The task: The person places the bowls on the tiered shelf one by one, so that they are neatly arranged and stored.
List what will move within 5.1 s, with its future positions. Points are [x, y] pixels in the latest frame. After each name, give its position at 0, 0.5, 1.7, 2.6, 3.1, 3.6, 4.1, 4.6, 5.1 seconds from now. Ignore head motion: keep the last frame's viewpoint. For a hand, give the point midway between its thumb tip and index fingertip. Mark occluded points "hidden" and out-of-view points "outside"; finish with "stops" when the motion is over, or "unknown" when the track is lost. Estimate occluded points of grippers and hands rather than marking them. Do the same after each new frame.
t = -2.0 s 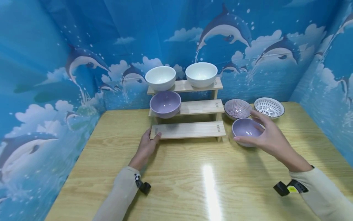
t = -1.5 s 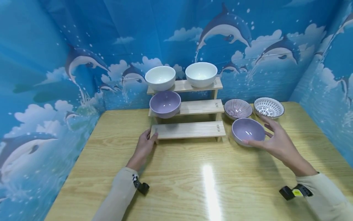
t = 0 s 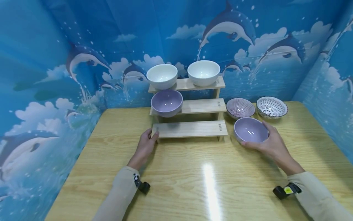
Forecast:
plain purple bowl: [251, 131] [251, 131] [245, 119] [231, 109] [223, 105] [215, 103] [210, 103] [207, 101] [206, 101]
right hand: [254, 132] [254, 131] [249, 118] [234, 108] [226, 105] [218, 102] [213, 101] [209, 100] [206, 99]

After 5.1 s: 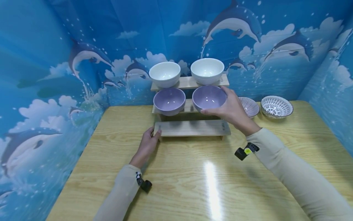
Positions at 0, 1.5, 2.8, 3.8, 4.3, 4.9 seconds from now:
right hand: [210, 98] [244, 96] [284, 106] [275, 106] [276, 107] [280, 108]

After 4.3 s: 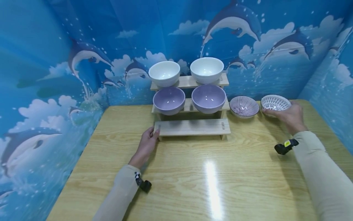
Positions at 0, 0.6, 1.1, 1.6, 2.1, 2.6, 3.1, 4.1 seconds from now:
white bowl with dark pattern: [276, 104] [278, 105] [283, 106] [286, 108] [277, 113] [258, 120] [242, 124] [216, 129]
right hand: [276, 106] [280, 107] [285, 107] [285, 108] [277, 114] [260, 121] [245, 124] [219, 130]

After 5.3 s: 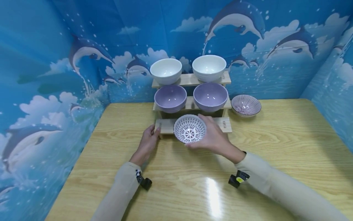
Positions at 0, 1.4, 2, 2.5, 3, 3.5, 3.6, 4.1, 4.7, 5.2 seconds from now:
white bowl with dark pattern: [190, 130] [175, 124] stops
right hand: [192, 130] [177, 124] [175, 124] [173, 124] [174, 123] [183, 127] [186, 128] [209, 129] [240, 120] [254, 113]

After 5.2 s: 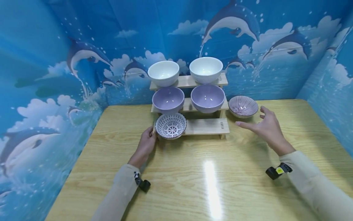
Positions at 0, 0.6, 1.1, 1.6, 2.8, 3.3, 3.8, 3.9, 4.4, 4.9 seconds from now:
lilac striped bowl: [243, 107] [243, 107] [242, 105] [243, 105] [250, 109] [248, 113] [243, 119] [241, 120] [231, 123] [221, 125]
right hand: [250, 113] [250, 109] [243, 108] [245, 108] [251, 112] [251, 115] [246, 119] [244, 121] [234, 124] [223, 125]

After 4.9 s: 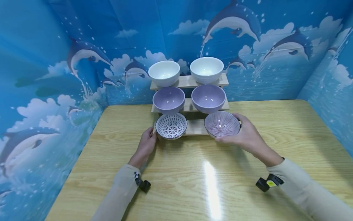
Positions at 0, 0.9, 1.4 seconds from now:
lilac striped bowl: [222, 125] [215, 124] [214, 124]
right hand: [224, 125] [216, 125] [214, 125]

